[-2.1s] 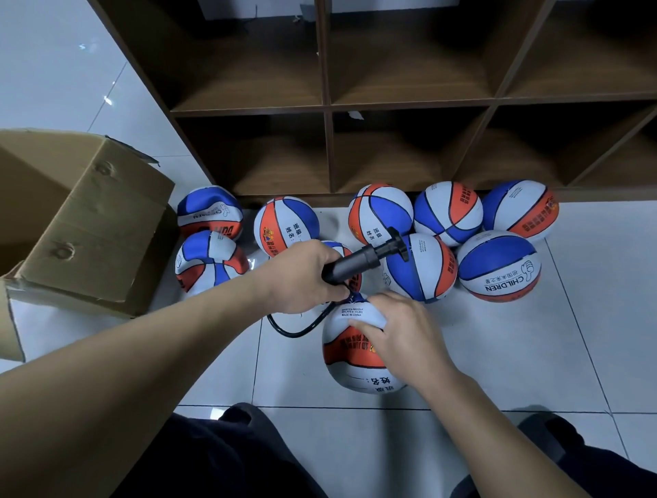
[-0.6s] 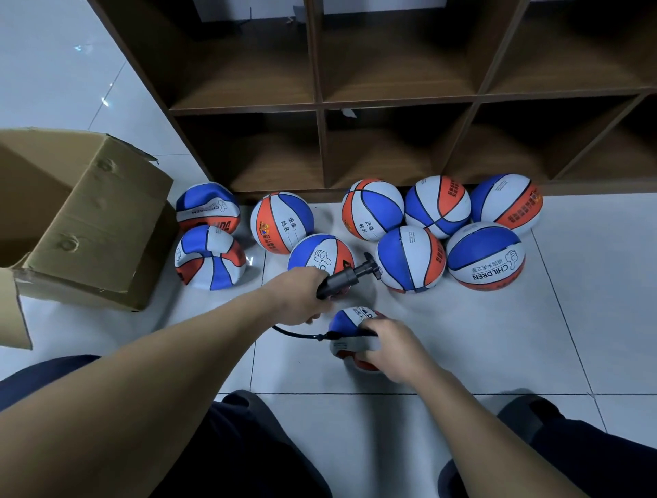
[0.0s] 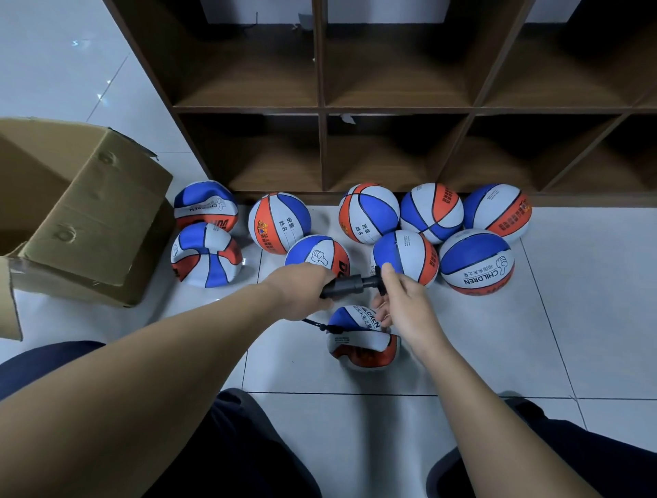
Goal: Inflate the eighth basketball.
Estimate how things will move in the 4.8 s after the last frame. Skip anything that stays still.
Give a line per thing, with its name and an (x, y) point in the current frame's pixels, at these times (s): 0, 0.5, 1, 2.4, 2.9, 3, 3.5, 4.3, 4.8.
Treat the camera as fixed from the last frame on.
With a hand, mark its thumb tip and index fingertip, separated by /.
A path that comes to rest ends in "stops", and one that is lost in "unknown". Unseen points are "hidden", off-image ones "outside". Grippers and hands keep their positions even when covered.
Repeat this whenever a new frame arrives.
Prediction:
left hand: (331, 299)/(323, 295) (329, 306)/(321, 303) (331, 296)/(314, 295) (336, 294)/(313, 294) (336, 290)/(311, 286) (334, 289)/(312, 286) (340, 290)/(325, 289) (326, 283)/(309, 281) (329, 280)/(317, 279)
right hand: (386, 265)/(376, 291) (388, 272)/(385, 294) (423, 278)/(424, 294) (403, 270)/(413, 292) (423, 274)/(421, 287) (415, 274)/(415, 289) (384, 274)/(388, 294) (416, 271)/(424, 283) (420, 270)/(420, 284)

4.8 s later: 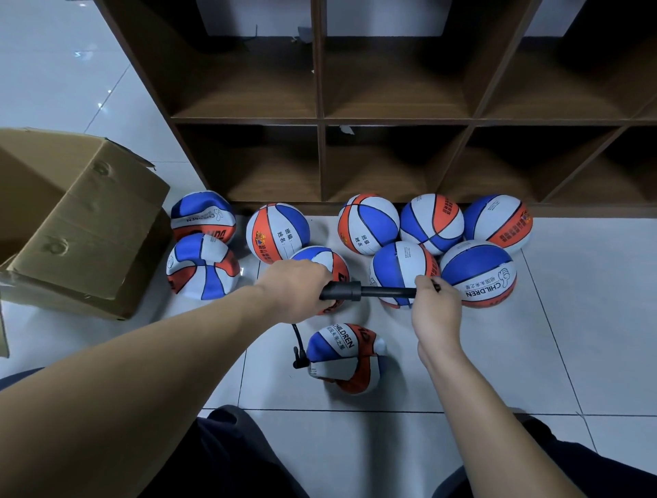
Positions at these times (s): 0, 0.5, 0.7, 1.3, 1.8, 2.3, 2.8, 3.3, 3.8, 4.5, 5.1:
left hand: (328, 294)/(316, 293) (340, 299)/(326, 298) (345, 299)/(330, 299) (338, 300)/(319, 298) (337, 295)/(321, 297) (344, 301)/(328, 299) (348, 301)/(333, 300) (330, 295)/(316, 294) (338, 298)/(322, 296) (344, 299)/(328, 298) (324, 289)/(314, 290)
right hand: (422, 283)/(422, 298) (391, 275)/(392, 302) (384, 276)/(380, 301) (415, 284)/(425, 293) (425, 284)/(422, 299) (386, 282)/(386, 303) (384, 281)/(389, 302) (434, 287)/(433, 294) (399, 285)/(401, 306) (382, 278)/(384, 302) (428, 284)/(430, 297)

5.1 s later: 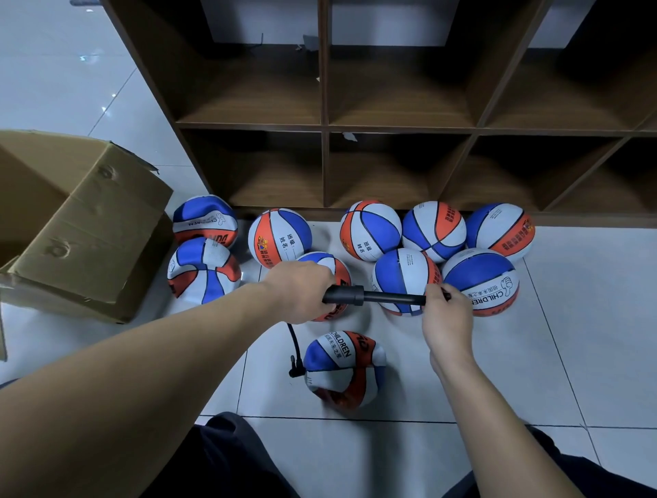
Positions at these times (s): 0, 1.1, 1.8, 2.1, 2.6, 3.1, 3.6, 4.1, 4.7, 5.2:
left hand: (327, 296)/(316, 297) (348, 307)/(335, 306) (332, 298)/(321, 299) (340, 301)/(328, 300) (346, 307)/(333, 307) (341, 304)/(328, 302) (337, 299)/(327, 298) (343, 307)/(331, 306) (349, 307)/(335, 305) (339, 297)/(324, 294)
right hand: (432, 293)/(434, 305) (388, 290)/(393, 312) (429, 292)/(429, 303) (410, 295)/(413, 309) (389, 290)/(390, 312) (417, 294)/(425, 305) (429, 292)/(427, 303) (398, 295)/(401, 313) (390, 291)/(397, 309) (443, 283)/(446, 297)

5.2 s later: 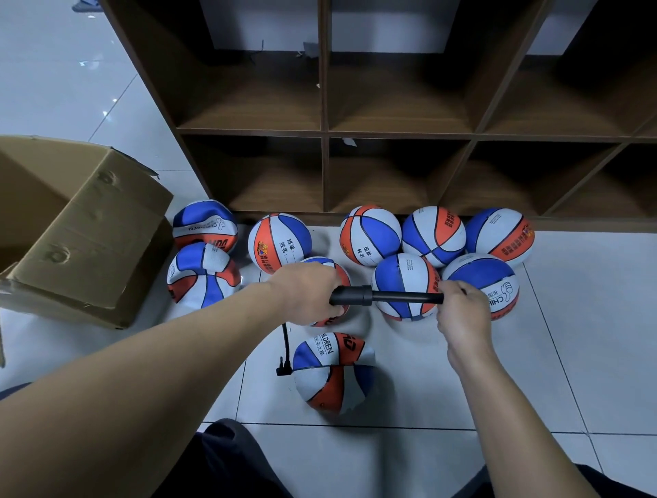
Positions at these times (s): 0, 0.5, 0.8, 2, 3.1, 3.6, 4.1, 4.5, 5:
black hand pump: (356, 296) (351, 304) (350, 309) (352, 304) (350, 301) (349, 305) (348, 312) (348, 312) (350, 304)
left hand: (339, 303)/(325, 300) (345, 308)/(332, 306) (350, 314)/(334, 314) (343, 310)/(327, 309) (341, 311)/(327, 308) (335, 310)/(322, 308) (345, 316)/(331, 317) (349, 319)/(333, 318) (338, 316)/(320, 312)
right hand: (443, 289)/(447, 303) (411, 297)/(416, 313) (394, 299)/(401, 317) (425, 295)/(424, 308) (411, 288)/(416, 304) (424, 295)/(434, 313) (393, 300)/(401, 317) (390, 297)/(392, 318) (430, 295)/(440, 309)

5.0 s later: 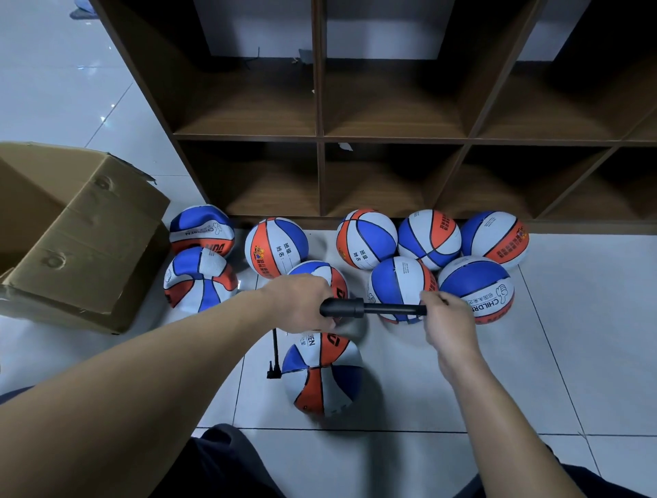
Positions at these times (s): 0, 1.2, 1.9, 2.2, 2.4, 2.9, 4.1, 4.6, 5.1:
left hand: (334, 320)/(316, 316) (348, 325)/(330, 323) (334, 320)/(319, 314) (339, 322)/(320, 316) (344, 321)/(327, 316) (351, 326)/(333, 323) (344, 316)/(330, 318) (354, 322)/(335, 322) (343, 315)/(325, 314)
right hand: (425, 298)/(434, 311) (384, 304)/(391, 322) (436, 298)/(446, 309) (422, 301)/(425, 319) (412, 301)/(418, 319) (386, 300)/(385, 320) (409, 295)/(414, 317) (392, 297)/(395, 321) (451, 294)/(461, 305)

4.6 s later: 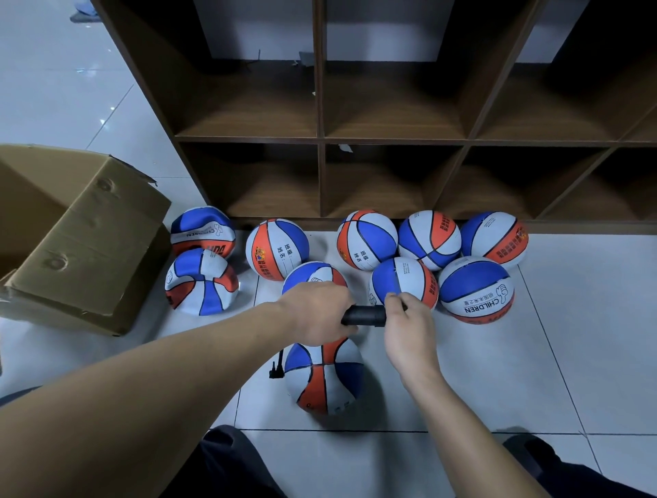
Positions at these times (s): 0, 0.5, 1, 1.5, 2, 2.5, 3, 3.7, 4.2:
black hand pump: (349, 315) (358, 305) (353, 311) (349, 318) (350, 311) (350, 312) (347, 321) (353, 311) (349, 315)
left hand: (356, 322)/(337, 322) (345, 315)/(327, 314) (349, 319)/(330, 318) (356, 326)/(334, 326) (341, 326)/(319, 322) (344, 322)/(325, 322) (352, 330)/(333, 329) (344, 325)/(325, 322) (345, 324)/(327, 324)
right hand: (394, 297)/(397, 320) (452, 293)/(462, 305) (419, 296)/(426, 313) (395, 300)/(400, 322) (434, 292)/(445, 310) (426, 295)/(431, 313) (394, 303)/(395, 325) (439, 295)/(448, 314) (420, 302)/(426, 318)

